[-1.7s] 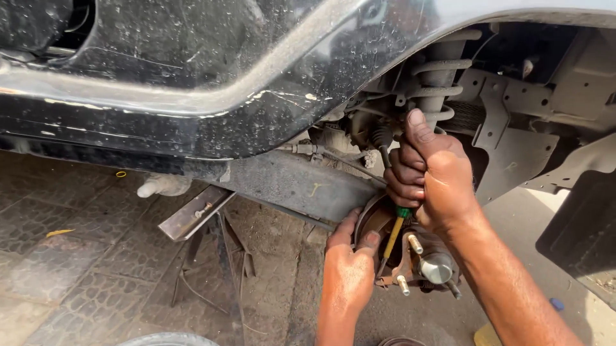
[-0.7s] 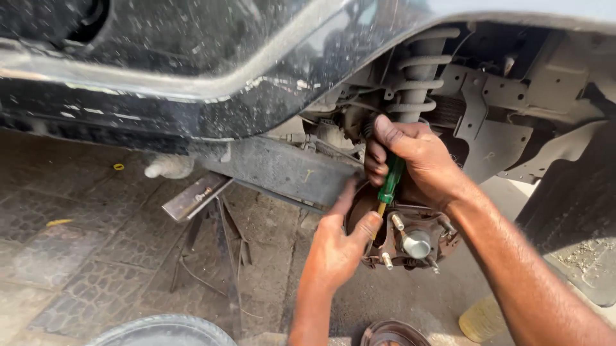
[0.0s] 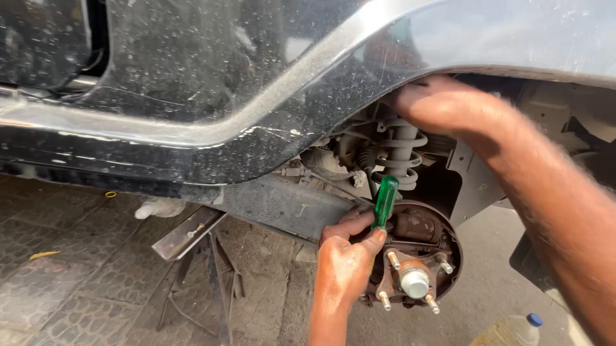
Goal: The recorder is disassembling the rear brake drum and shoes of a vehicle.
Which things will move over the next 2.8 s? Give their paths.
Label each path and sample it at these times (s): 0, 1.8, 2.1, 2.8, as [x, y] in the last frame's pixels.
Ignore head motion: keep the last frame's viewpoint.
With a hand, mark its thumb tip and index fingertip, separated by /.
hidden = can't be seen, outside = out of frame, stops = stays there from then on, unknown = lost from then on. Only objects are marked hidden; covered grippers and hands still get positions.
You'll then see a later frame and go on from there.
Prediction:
right hand: [388, 110]/[379, 112] [371, 181]/[353, 200] [391, 164]/[376, 182] [376, 147]/[392, 190]

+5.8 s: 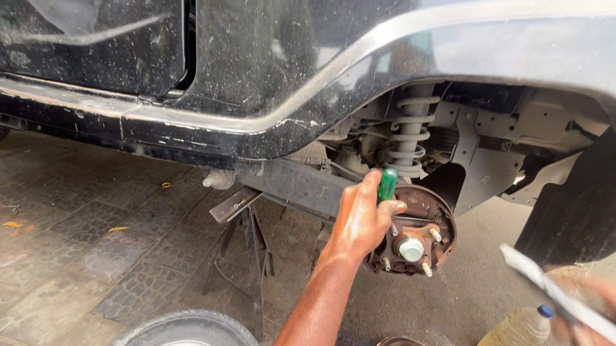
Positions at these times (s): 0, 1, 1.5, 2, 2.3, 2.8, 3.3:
green-handled screwdriver: [382, 207] [368, 207] [384, 205] [386, 203] [388, 202] [387, 200] [384, 208]
metal socket wrench: hidden [397, 177] [420, 177] [419, 156] [415, 171] [456, 276] hidden
left hand: [402, 204]/[384, 190] [390, 202]/[378, 190] [399, 205]/[383, 183] [398, 204]/[381, 177] [398, 203]/[385, 179] [399, 200]/[388, 180] [377, 213]/[356, 198]

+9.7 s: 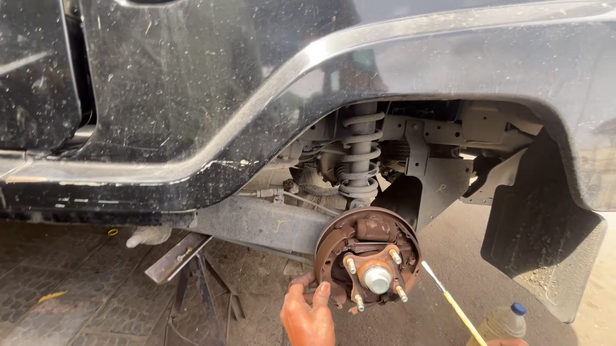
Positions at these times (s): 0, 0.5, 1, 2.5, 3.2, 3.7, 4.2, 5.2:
green-handled screwdriver: [472, 329] [468, 319] [486, 321] [420, 321] [410, 320] [406, 324] [426, 315] [399, 225]
left hand: [322, 287]/[310, 280] [320, 281]/[306, 273] [307, 278]/[290, 263] [305, 267]/[308, 267] [306, 261]/[308, 254] [303, 260]/[310, 260] [306, 264]/[317, 264] [305, 256]/[296, 245]
right hand: [472, 334]/[478, 332] [466, 325]/[471, 321] [504, 335]/[498, 329] [426, 322]/[420, 322] [407, 318]/[407, 316] [413, 317]/[400, 332] [429, 318]/[420, 334] [414, 237]/[423, 223]

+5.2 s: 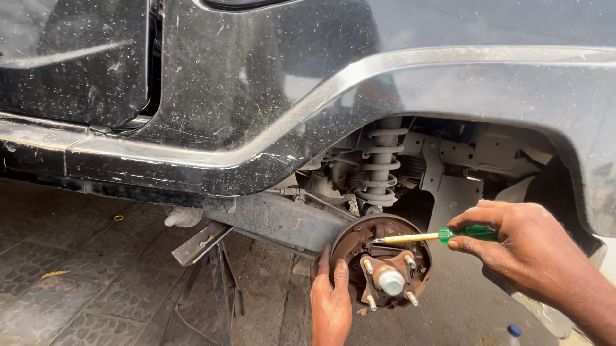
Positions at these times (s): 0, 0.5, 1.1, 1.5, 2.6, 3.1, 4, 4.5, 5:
green-handled screwdriver: [438, 235] [426, 228] [422, 218] [422, 212] [439, 215] [437, 212] [442, 214] [437, 212] [433, 209]
metal socket wrench: hidden hidden hidden hidden hidden hidden [526, 206] [519, 199] [505, 181]
left hand: [339, 257]/[326, 247] [340, 255]/[332, 250] [336, 261]/[327, 255] [339, 260]/[328, 251] [453, 221]/[457, 214] [456, 221]/[456, 213] [463, 224]/[462, 210] [457, 218]/[458, 210] [452, 213]/[456, 206]
right hand: [453, 247]/[459, 236] [439, 237]/[448, 229] [452, 215]/[445, 213] [429, 211]/[430, 189] unknown

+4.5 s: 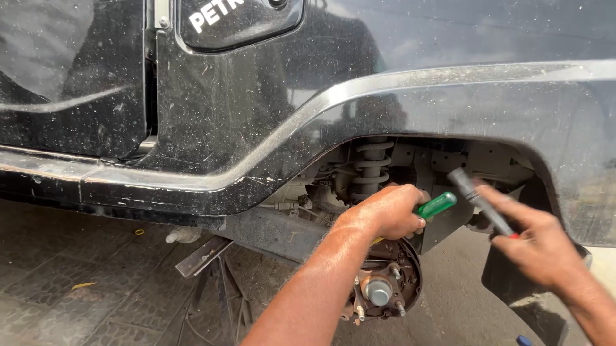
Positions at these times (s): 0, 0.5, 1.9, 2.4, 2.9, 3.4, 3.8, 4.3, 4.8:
green-handled screwdriver: [406, 221] [402, 219] [393, 216] [365, 208] [355, 213] [356, 215] [350, 213] [304, 288] [320, 293]
metal socket wrench: [486, 208] [474, 191] [445, 205] [453, 189] hidden hidden hidden hidden hidden
rusty curved brake shoe: [328, 287] [328, 287] [328, 287] [328, 287] [328, 287] [328, 287] [328, 287] [332, 278] [333, 273]
rusty curved brake shoe: [414, 279] [414, 279] [414, 279] [414, 279] [414, 279] [414, 279] [419, 277] [419, 280] [427, 286]
left hand: [422, 226]/[426, 219] [417, 222]/[423, 216] [407, 217]/[413, 215] [374, 206]/[384, 205] [359, 207]/[371, 198] [364, 209]/[358, 197] [357, 202]/[351, 195] [324, 281]/[312, 283] [334, 286]/[328, 297]
right hand: [493, 241]/[478, 187] [473, 228]/[470, 180] [463, 230]/[454, 192] [474, 226]/[456, 181] unknown

